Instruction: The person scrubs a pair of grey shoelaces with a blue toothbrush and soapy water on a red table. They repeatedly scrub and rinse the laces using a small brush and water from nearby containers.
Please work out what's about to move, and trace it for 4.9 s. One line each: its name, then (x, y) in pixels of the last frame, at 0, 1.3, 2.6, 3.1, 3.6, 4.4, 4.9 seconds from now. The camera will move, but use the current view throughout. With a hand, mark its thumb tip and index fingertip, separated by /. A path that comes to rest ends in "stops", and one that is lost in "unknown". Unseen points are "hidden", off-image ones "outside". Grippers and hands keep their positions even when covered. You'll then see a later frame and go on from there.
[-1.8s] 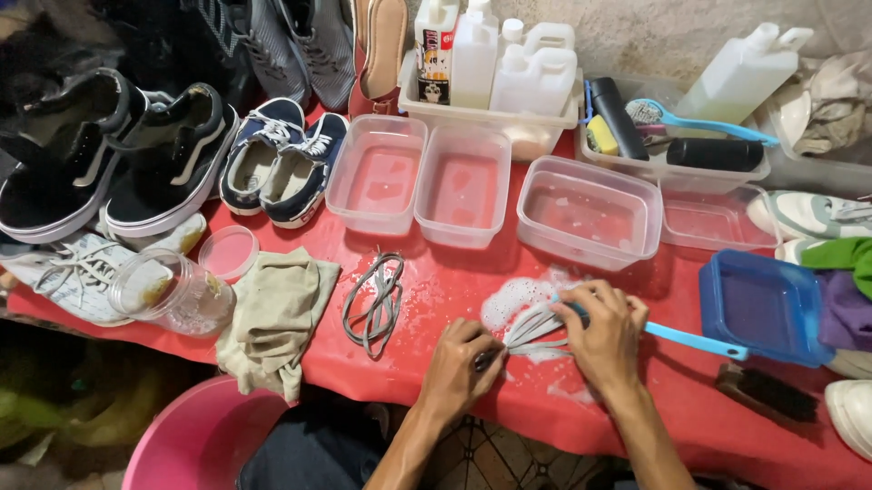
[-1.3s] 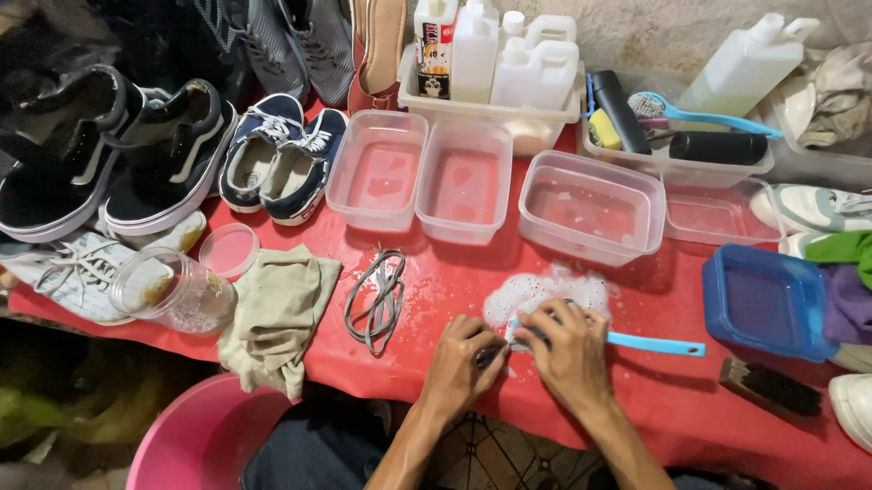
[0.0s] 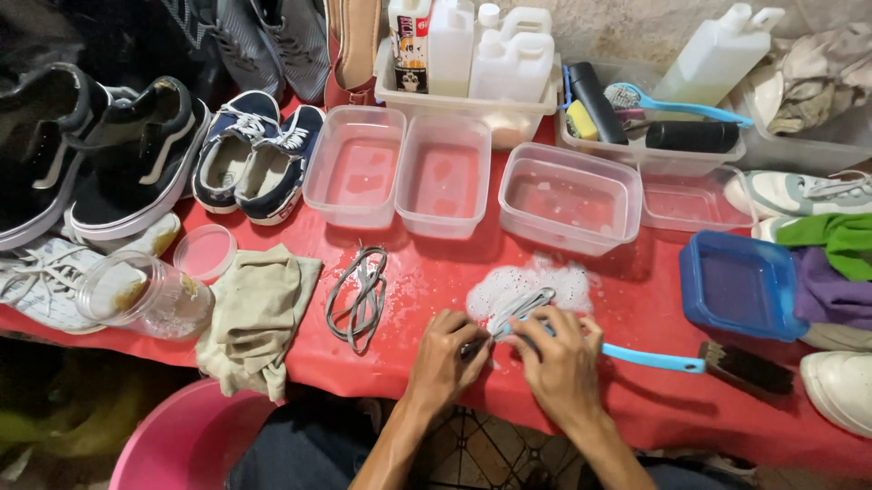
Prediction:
light blue long-handled scrub brush: (608, 350) (597, 331) (620, 310) (580, 326) (619, 304) (624, 330) (643, 330)
soapy grey shoelace bundle: (511, 314) (499, 311) (498, 313) (492, 306) (493, 311) (500, 331) (509, 332)
right hand: (507, 339)/(509, 325) (503, 325)/(503, 311) (526, 291)/(531, 283) (490, 332)/(487, 317) (525, 287)/(533, 279) (525, 321)/(528, 317) (543, 309)/(548, 301)

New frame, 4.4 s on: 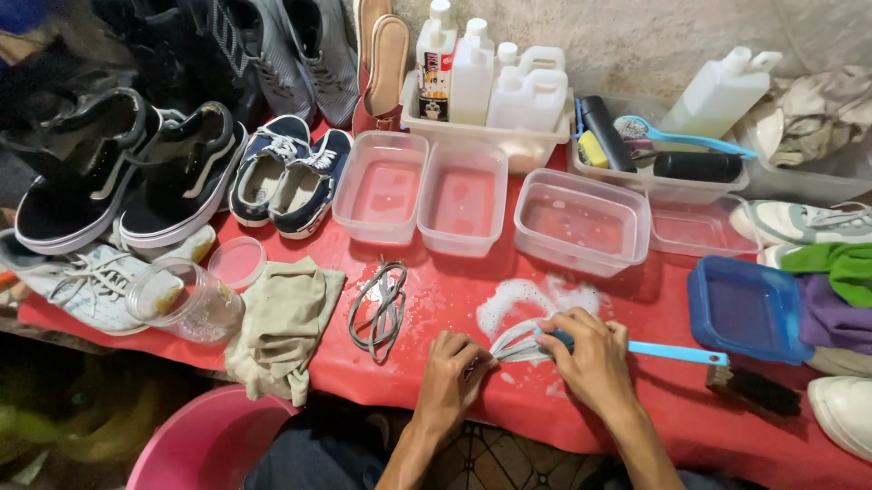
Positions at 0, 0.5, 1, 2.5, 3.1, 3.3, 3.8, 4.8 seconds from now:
light blue long-handled scrub brush: (634, 347) (652, 348) (633, 348) (633, 342) (616, 339) (653, 336) (633, 332) (609, 334)
right hand: (539, 336)/(541, 332) (555, 326)/(560, 319) (538, 331)/(538, 321) (539, 320)/(542, 311) (523, 328)/(526, 320) (558, 310)/(561, 300) (540, 309)/(545, 302) (520, 325)/(520, 320)

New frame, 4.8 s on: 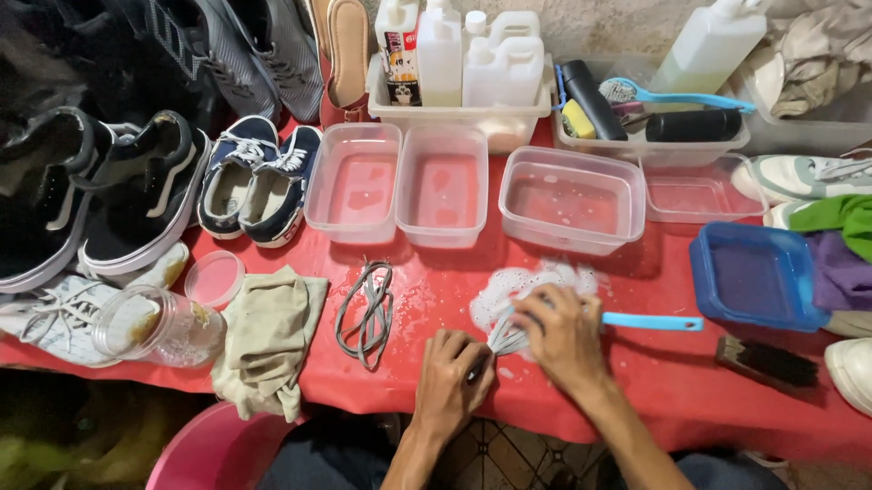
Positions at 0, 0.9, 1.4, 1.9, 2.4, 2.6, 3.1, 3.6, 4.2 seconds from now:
light blue long-handled scrub brush: (608, 318) (641, 313) (635, 323) (609, 334) (645, 316) (627, 325) (601, 324) (626, 318) (612, 318)
left hand: (493, 361)/(488, 352) (495, 360)/(490, 357) (494, 353)/(485, 360) (491, 351)/(481, 370) stops
right hand: (513, 316)/(513, 311) (542, 294)/(547, 287) (536, 312)/(535, 305) (512, 337)/(517, 331) (546, 304)/(552, 300) (524, 317)/(529, 313) (504, 331)/(506, 326) (530, 310)/(532, 306) (515, 313)/(516, 310)

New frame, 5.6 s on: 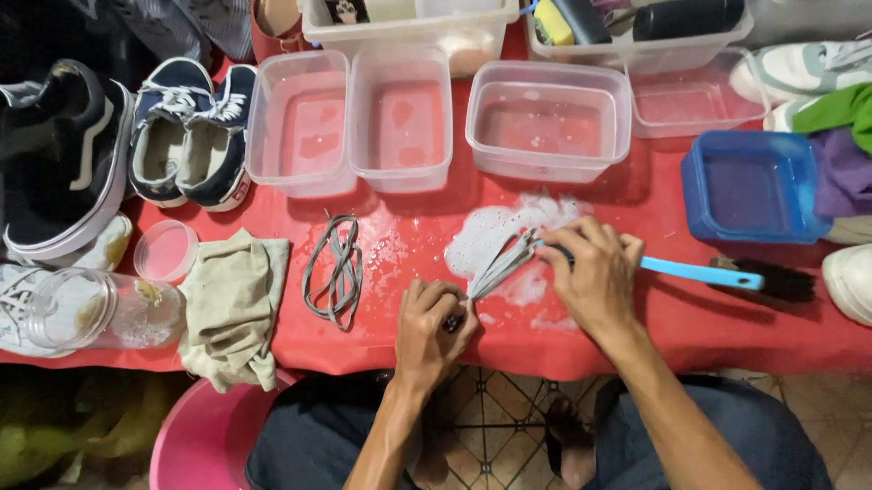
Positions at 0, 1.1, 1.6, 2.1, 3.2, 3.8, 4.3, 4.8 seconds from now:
light blue long-handled scrub brush: (647, 263) (588, 256) (608, 244) (626, 255) (586, 286) (650, 255) (606, 263) (578, 273)
soapy grey shoelace bundle: (496, 268) (479, 272) (485, 267) (496, 280) (479, 284) (498, 268) (486, 278) (475, 279)
right hand: (540, 250)/(544, 243) (486, 266)/(488, 260) (501, 247)/(504, 238) (523, 275)/(520, 266) (482, 297)/(483, 290) (543, 245)/(546, 237) (498, 264)/(502, 259) (473, 291)/(473, 283)

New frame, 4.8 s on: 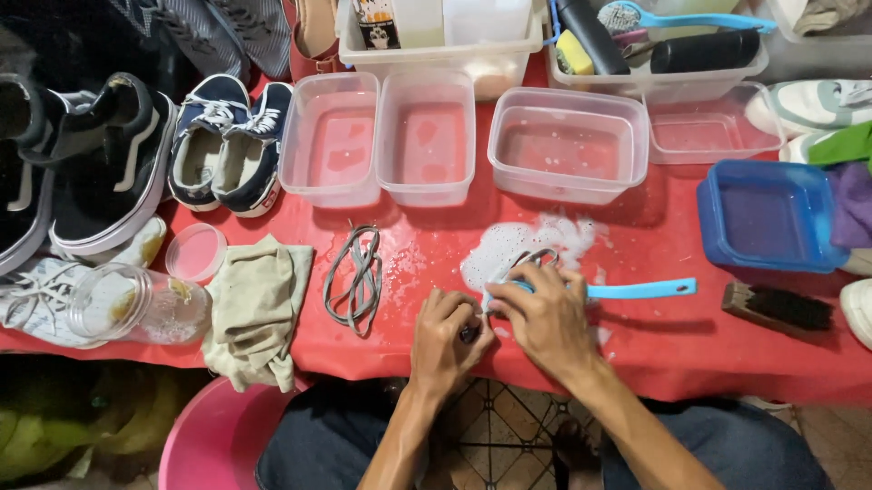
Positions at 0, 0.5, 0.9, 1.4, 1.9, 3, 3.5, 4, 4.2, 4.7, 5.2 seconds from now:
light blue long-handled scrub brush: (594, 291) (611, 282) (601, 279) (635, 273) (661, 262) (636, 274) (648, 266) (583, 292) (629, 263) (571, 256) (573, 259)
soapy grey shoelace bundle: (493, 293) (495, 293) (494, 296) (507, 283) (513, 279) (504, 282) (505, 277) (500, 267) (497, 279) (475, 295) (475, 298)
right hand: (490, 304)/(490, 296) (506, 284)/(510, 277) (498, 281)/(499, 278) (529, 258)/(535, 254) (555, 246)/(560, 240) (532, 264)/(535, 258) (544, 253)/(545, 246) (482, 307)/(479, 293) (524, 254)/(524, 246) (476, 279)/(477, 272) (480, 280)/(483, 271)

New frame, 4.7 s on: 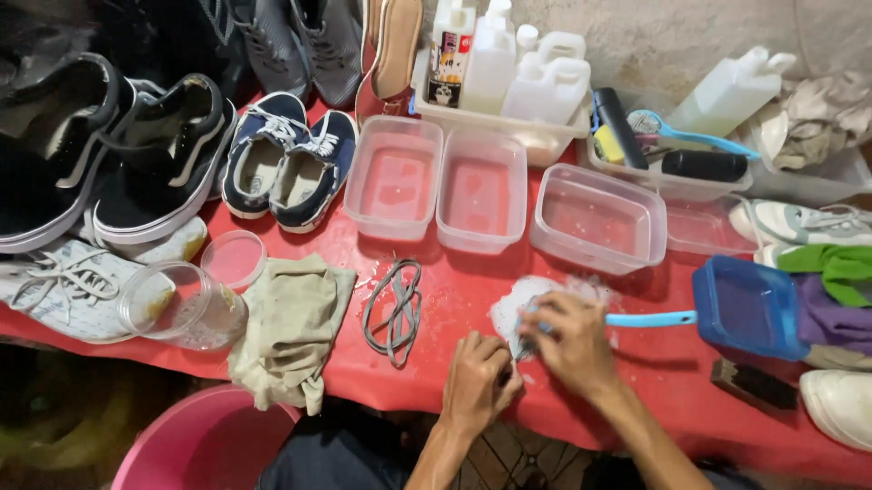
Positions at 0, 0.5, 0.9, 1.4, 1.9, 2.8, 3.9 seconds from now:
light blue long-handled scrub brush: (612, 320) (610, 322) (642, 316) (649, 323) (679, 323) (613, 357) (614, 360)
soapy grey shoelace bundle: (519, 343) (519, 345) (531, 339) (537, 340) (544, 340) (518, 350) (518, 355)
right hand: (520, 328)/(521, 322) (522, 329)/(523, 321) (553, 312)/(552, 302) (560, 316)/(559, 310) (583, 303)/(583, 298) (523, 345)/(520, 336) (522, 353)/(520, 346)

